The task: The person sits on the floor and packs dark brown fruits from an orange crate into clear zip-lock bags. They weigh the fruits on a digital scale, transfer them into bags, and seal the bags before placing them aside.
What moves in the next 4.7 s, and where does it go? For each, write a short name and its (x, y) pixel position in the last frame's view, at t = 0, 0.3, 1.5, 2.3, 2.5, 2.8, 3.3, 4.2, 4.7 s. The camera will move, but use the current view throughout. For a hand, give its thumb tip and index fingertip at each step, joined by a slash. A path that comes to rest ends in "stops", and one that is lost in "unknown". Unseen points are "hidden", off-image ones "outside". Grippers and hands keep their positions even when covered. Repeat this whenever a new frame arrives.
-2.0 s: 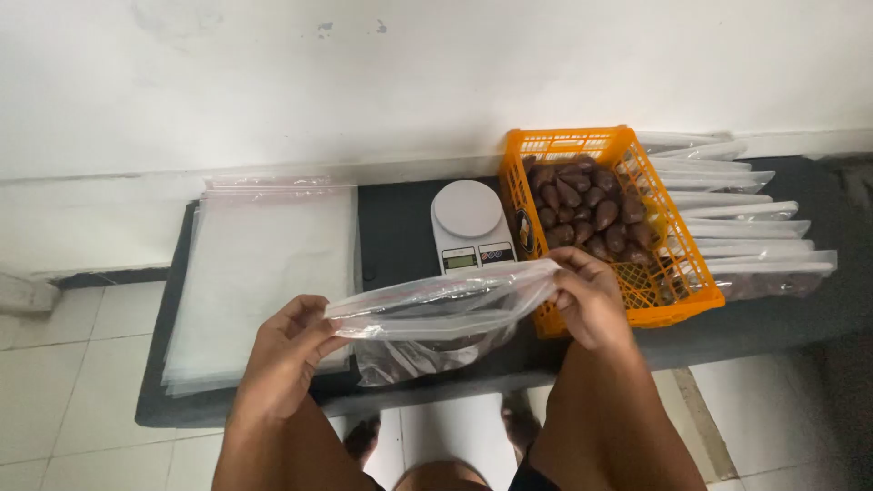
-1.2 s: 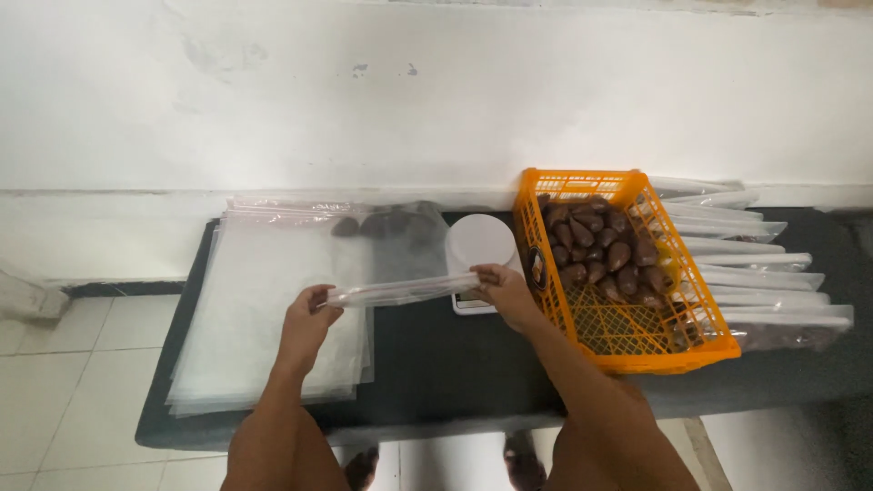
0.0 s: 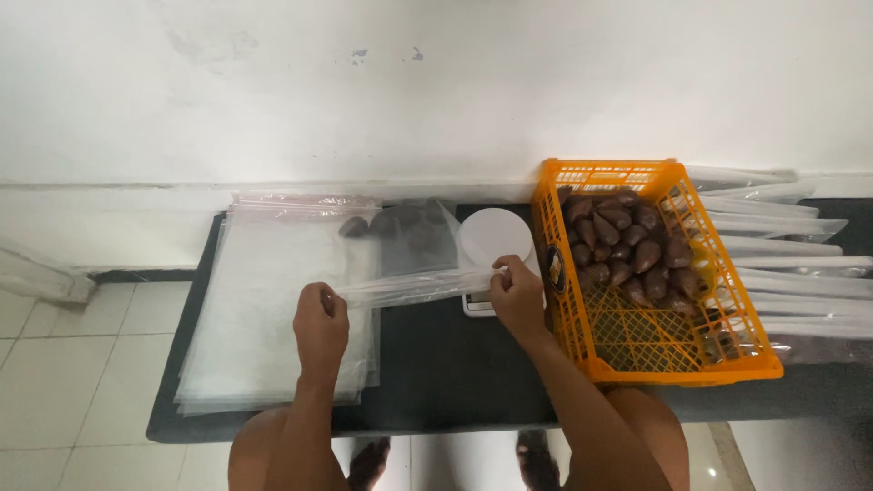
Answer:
clear zip-lock bag with brown fruits: (406, 254) (407, 258) (410, 267) (408, 270) stops
left hand: (334, 302)/(332, 298) (339, 304)/(325, 298) (338, 312)/(341, 306) (337, 313)/(339, 311) (332, 310)/(335, 309) (330, 309)/(333, 305) (345, 317)/(342, 315) (328, 325)/(323, 318) (341, 321)/(340, 312)
right hand: (501, 277)/(495, 268) (494, 284)/(497, 271) (498, 277)/(497, 276) (498, 293)/(495, 278) (499, 285)/(497, 272) (499, 292)/(492, 277) (472, 298)/(480, 290) (511, 300)/(508, 288) (506, 299)/(507, 287)

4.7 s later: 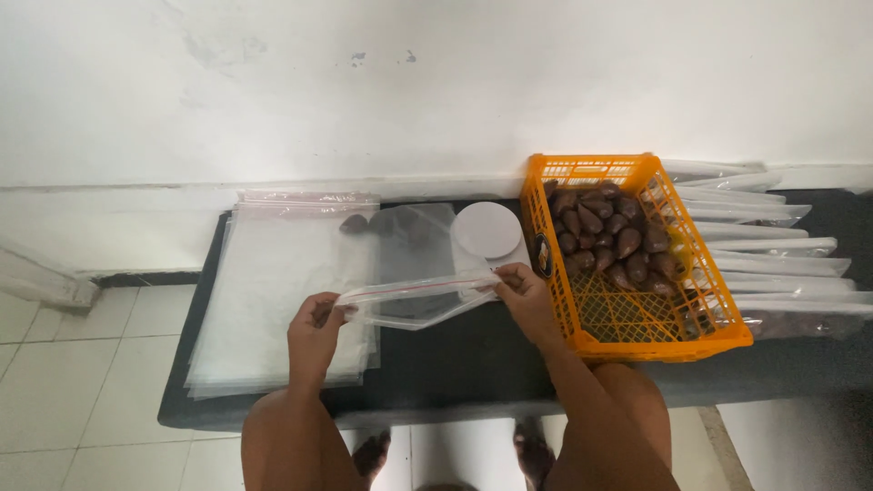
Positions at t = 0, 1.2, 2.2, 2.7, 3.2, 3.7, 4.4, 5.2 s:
clear zip-lock bag with brown fruits: (406, 262) (405, 262) (408, 265) (411, 269) (409, 265) (410, 269) (415, 287) (409, 285)
left hand: (342, 306)/(341, 299) (337, 315)/(334, 309) (341, 315)/(336, 315) (357, 321)/(354, 316) (339, 316)/(342, 313) (339, 317)/(341, 312) (361, 365)/(362, 332) (340, 353)/(339, 358)
right hand: (496, 284)/(497, 272) (512, 281)/(507, 275) (511, 287)/(512, 277) (503, 288)/(500, 277) (521, 279)/(519, 281) (503, 283)/(500, 279) (505, 305)/(500, 292) (505, 330)/(501, 322)

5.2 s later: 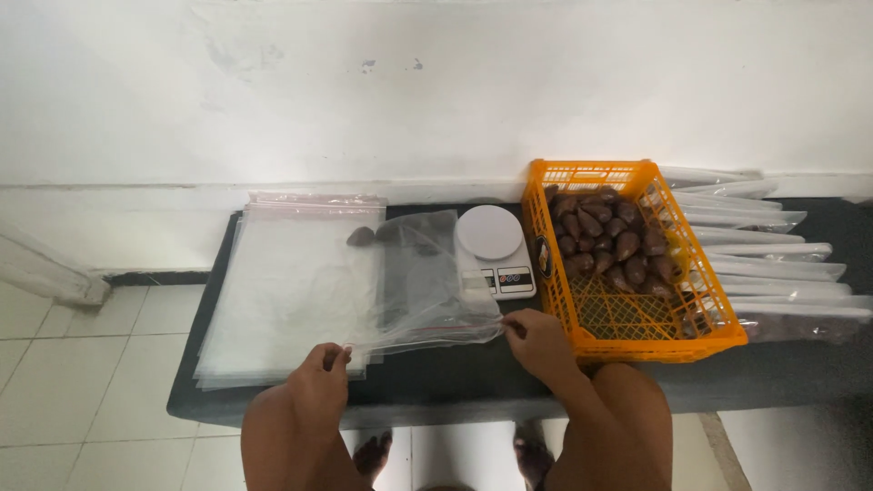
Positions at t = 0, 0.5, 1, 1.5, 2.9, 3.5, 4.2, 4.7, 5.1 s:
clear zip-lock bag with brown fruits: (413, 284) (412, 283) (416, 286) (416, 296) (410, 287) (381, 308) (370, 296) stops
left hand: (346, 348)/(344, 353) (342, 355)/(348, 352) (357, 357)/(351, 355) (356, 376)/(366, 341) (335, 340)/(334, 330) (270, 208)/(260, 200) (294, 381)/(293, 373) (374, 284)/(368, 257) (371, 292)/(361, 262)
right hand: (506, 329)/(502, 321) (504, 325)/(503, 324) (508, 325)/(513, 316) (516, 350)/(498, 308) (511, 305)/(504, 281) (510, 228)/(510, 204) (463, 355)/(459, 349) (385, 283)/(386, 269) (384, 264)/(392, 242)

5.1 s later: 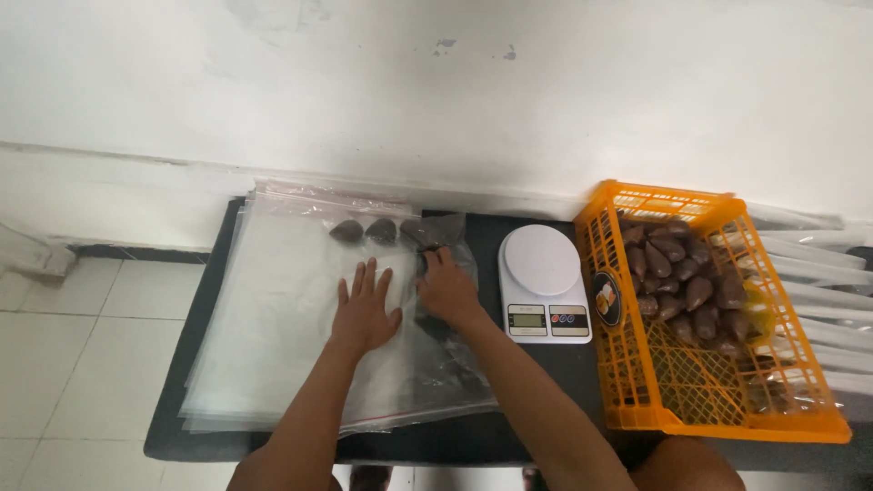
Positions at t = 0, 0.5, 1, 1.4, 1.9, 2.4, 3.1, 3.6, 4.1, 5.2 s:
clear zip-lock bag with brown fruits: (404, 321) (405, 320) (410, 324) (415, 324) (421, 334) (423, 330) (421, 325) (427, 330) (423, 320) (423, 315)
left hand: (400, 312)/(388, 272) (398, 293)/(368, 258) (403, 304)/(372, 269) (439, 389)/(418, 337) (413, 429)/(409, 405) (409, 422)/(420, 417) (404, 410)/(408, 408) (417, 430)/(420, 429) (407, 407)/(409, 398) (386, 418)/(398, 406)
right hand: (417, 279)/(428, 254) (413, 284)/(435, 249) (429, 341)/(436, 297) (451, 396)/(452, 348) (479, 420)/(483, 405) (471, 427)/(477, 413) (481, 404)/(479, 407) (476, 426)/(472, 419) (485, 410)/(476, 406) (486, 407)/(470, 396)

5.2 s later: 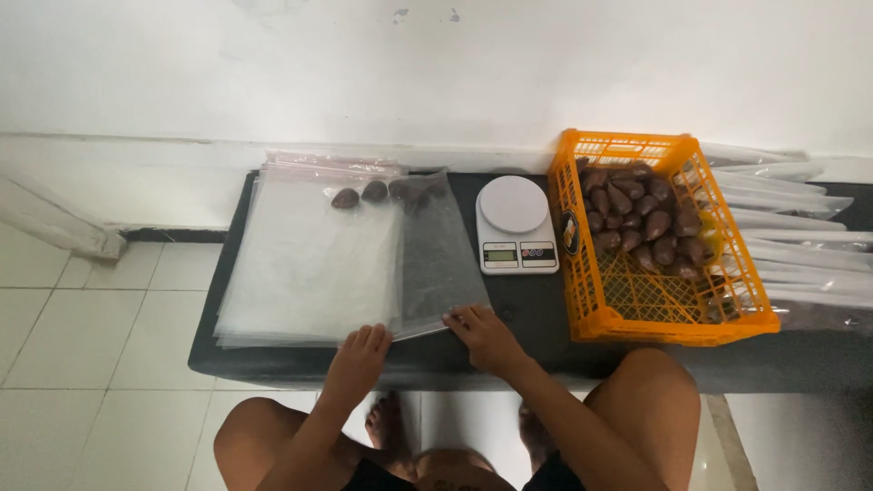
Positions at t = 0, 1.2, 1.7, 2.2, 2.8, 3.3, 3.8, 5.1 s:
left hand: (378, 347)/(387, 336) (351, 361)/(371, 338) (350, 347)/(355, 339) (345, 325)/(343, 328) (347, 328)/(348, 320) (374, 334)/(376, 324) (359, 311)/(358, 304) (332, 320)/(337, 308)
right hand: (460, 331)/(447, 323) (488, 328)/(474, 315) (490, 324)/(475, 312) (477, 298)/(480, 295) (475, 301)/(481, 299) (470, 314)/(459, 311) (475, 294)/(471, 293) (479, 290)/(471, 288)

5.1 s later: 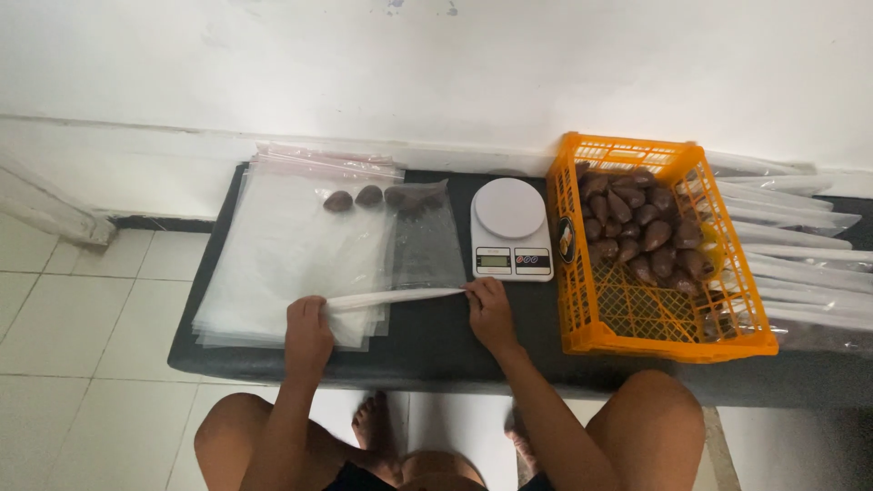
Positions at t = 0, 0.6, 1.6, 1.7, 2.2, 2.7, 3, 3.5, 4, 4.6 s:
clear zip-lock bag with brown fruits: (391, 244) (391, 249) (395, 255) (396, 256) (395, 257) stops
left hand: (319, 316)/(324, 303) (315, 308)/(311, 303) (323, 297)/(319, 301) (325, 298)/(320, 301) (324, 301)/(321, 306) (332, 313)/(325, 304) (331, 313)/(330, 302) (330, 312)/(328, 300) (318, 301)/(319, 298) (319, 306)/(315, 291)
right hand: (470, 290)/(462, 288) (470, 295)/(467, 284) (473, 285)/(475, 282) (473, 285)/(474, 285) (473, 286)/(472, 288) (471, 290)/(474, 272) (469, 292)/(480, 266) (473, 290)/(471, 274) stops

